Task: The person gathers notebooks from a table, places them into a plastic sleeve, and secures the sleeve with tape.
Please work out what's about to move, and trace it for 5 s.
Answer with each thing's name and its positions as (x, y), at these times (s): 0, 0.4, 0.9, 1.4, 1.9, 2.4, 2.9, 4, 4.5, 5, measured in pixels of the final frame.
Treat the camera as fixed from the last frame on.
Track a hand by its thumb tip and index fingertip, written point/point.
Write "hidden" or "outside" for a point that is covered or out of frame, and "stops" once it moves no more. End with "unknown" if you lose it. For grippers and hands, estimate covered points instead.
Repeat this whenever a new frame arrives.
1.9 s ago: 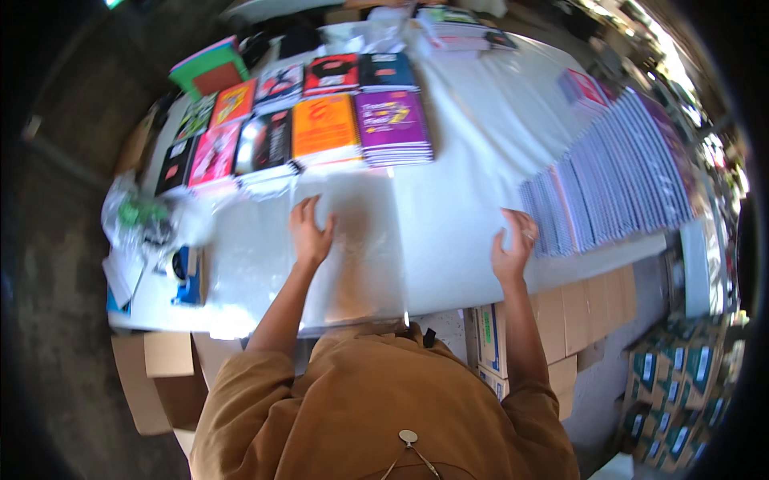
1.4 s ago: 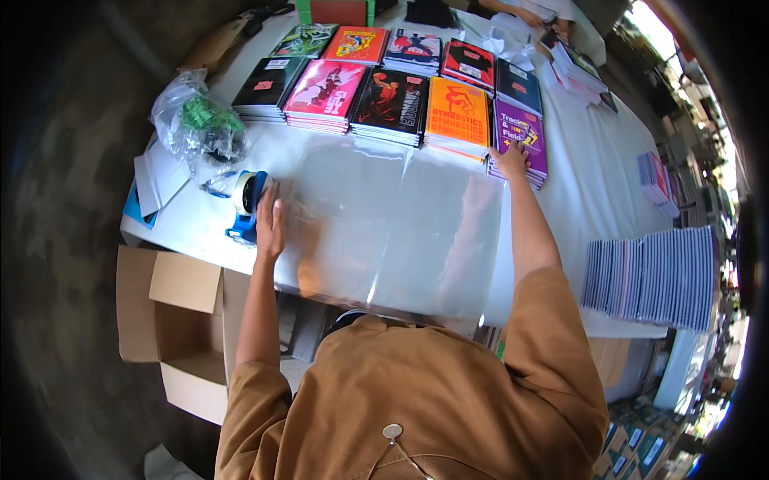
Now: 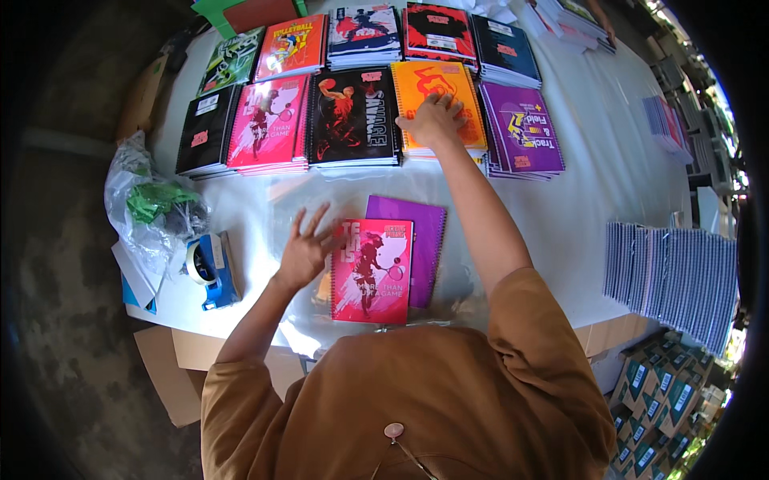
pink tennis notebook: (371, 270) (371, 270) (371, 270) (371, 270) (371, 270) (371, 270) (380, 318) hidden hidden hidden
orange gymnastics notebook: (437, 103) (446, 104) (397, 241) (422, 252) (424, 251) (424, 251) (432, 224) hidden hidden hidden
black Savage basketball notebook: (353, 115) (355, 121) (293, 120) (374, 243) (374, 243) (344, 255) (343, 249) hidden hidden hidden
black Active Pulse notebook: (207, 130) (207, 130) (207, 130) (207, 130) (206, 133) (390, 245) (389, 249) (399, 264) (400, 264) (386, 268)
left hand: (322, 242)/(345, 221) (316, 156)/(318, 136) (290, 146)/(292, 125) (286, 216)/(280, 184) (180, 171)/(185, 164) (341, 224)/(354, 205) (354, 273)/(320, 253) (380, 293)/(353, 248) (384, 281)/(370, 255) (358, 281)/(337, 287)
right hand: (400, 121)/(437, 92) (443, 101)/(444, 90) (432, 229)/(420, 225) (427, 240)/(432, 205) (424, 246)/(430, 207) (420, 251)/(424, 210) (429, 270)/(429, 230) (417, 284)/(443, 248) (407, 287)/(425, 250) (412, 279)/(424, 277)

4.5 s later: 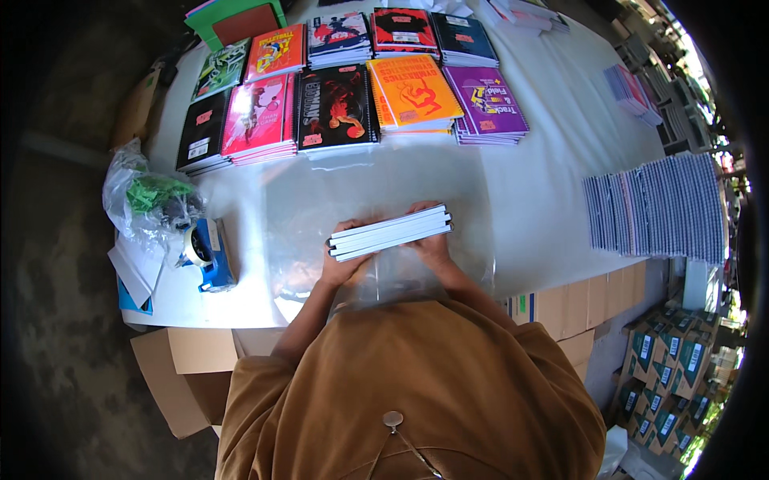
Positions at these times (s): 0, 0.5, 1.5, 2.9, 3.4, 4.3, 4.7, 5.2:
black Active Pulse notebook: (389, 233) (377, 242) (381, 250) (381, 250) hidden hidden hidden hidden
orange-red volleyball notebook: (275, 53) (275, 53) (263, 45) (374, 98) (402, 209) stops
green sports notebook: (221, 68) (221, 68) (221, 68) hidden (396, 191) (395, 226) stops
red and black notebook: (404, 30) (404, 30) (399, 26) (488, 109) (445, 191) (356, 235) stops
white and navy karate notebook: (338, 34) (338, 34) (338, 34) (338, 34) (338, 34) (338, 34) (338, 36) (253, 144)
left hand: (375, 248)/(360, 225) (351, 252)/(331, 264) (247, 52)/(230, 58) (327, 139)/(306, 119) (332, 255)/(311, 259) (350, 276)/(322, 294) (313, 256)/(302, 265) (217, 208)/(218, 202)
right hand: (398, 245)/(412, 212) (402, 243)/(414, 245) (384, 46)/(402, 41) (487, 118)/(460, 106) (483, 204)/(466, 192) (365, 59)/(361, 51) (344, 48)/(341, 42) (445, 46)/(433, 30)

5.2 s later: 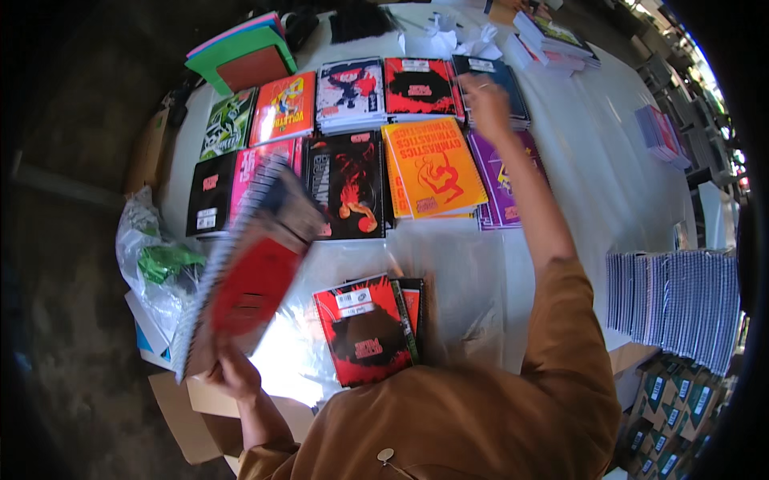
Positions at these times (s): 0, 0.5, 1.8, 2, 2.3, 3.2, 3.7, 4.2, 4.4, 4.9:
white and navy karate notebook: (250, 270) (364, 333) hidden hidden hidden hidden hidden hidden hidden hidden
dark blue Active Pulse notebook: (493, 86) (463, 102) (396, 358) (396, 364) (400, 336) (381, 330) stops
left hand: (223, 339)/(223, 327) (376, 376)/(363, 345) (362, 397)/(342, 335) (379, 400)/(345, 342) (383, 367)/(372, 337) (342, 326)/(324, 302) (312, 317)/(296, 298) (315, 314)/(291, 301) (316, 314)/(284, 307) (319, 319)/(296, 305)
right hand: (472, 106)/(458, 87) (482, 129)/(478, 117) (424, 399)/(453, 329) (418, 400)/(442, 331) (406, 371)/(429, 321) (427, 316)/(445, 296) (475, 318)/(487, 304) (473, 324)/(486, 307) (473, 324)/(489, 310) (470, 328)/(483, 309)

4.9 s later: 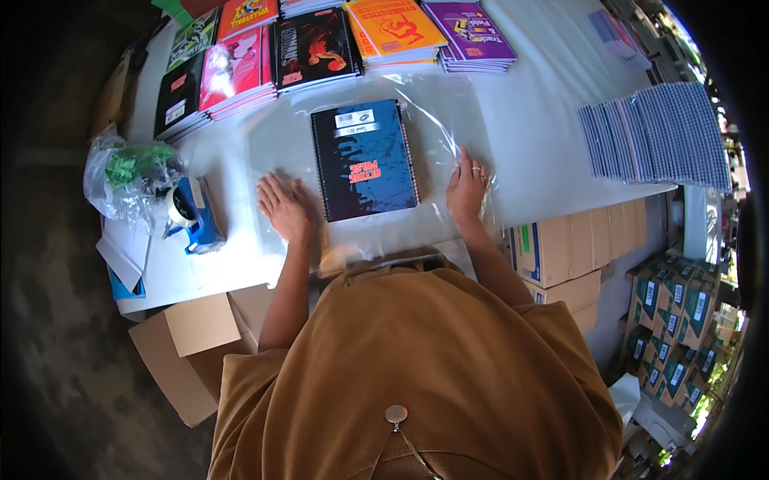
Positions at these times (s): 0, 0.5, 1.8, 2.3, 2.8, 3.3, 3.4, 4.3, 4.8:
clear plastic sleeve: (370, 174) (370, 179) (371, 186) (378, 165) (387, 167) (372, 170) (367, 173) (377, 169) (380, 173)
left hand: (295, 182)/(269, 174) (300, 189)/(289, 172) (285, 242)/(287, 235) (288, 168)/(296, 169) (307, 164)/(308, 163) (286, 147)/(278, 149) (303, 165)/(284, 162) (312, 187)/(312, 197) (295, 185)/(293, 190)
right hand: (455, 170)/(464, 147) (485, 164)/(486, 163) (481, 205)/(480, 194) (466, 119)/(467, 120) (460, 134)/(461, 123) (471, 128)/(475, 124) (468, 131)/(471, 124) (468, 149)/(470, 149) (447, 146)/(457, 152)

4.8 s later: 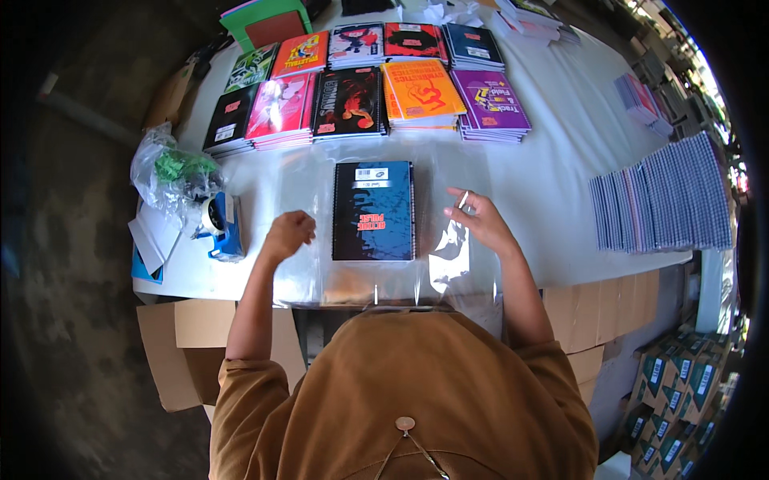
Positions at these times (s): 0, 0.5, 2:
left hand: (313, 223)/(311, 227) (344, 203)/(347, 211) (376, 214)/(370, 181)
right hand: (448, 210)/(458, 216) (415, 206)/(416, 213) (370, 217)/(374, 216)

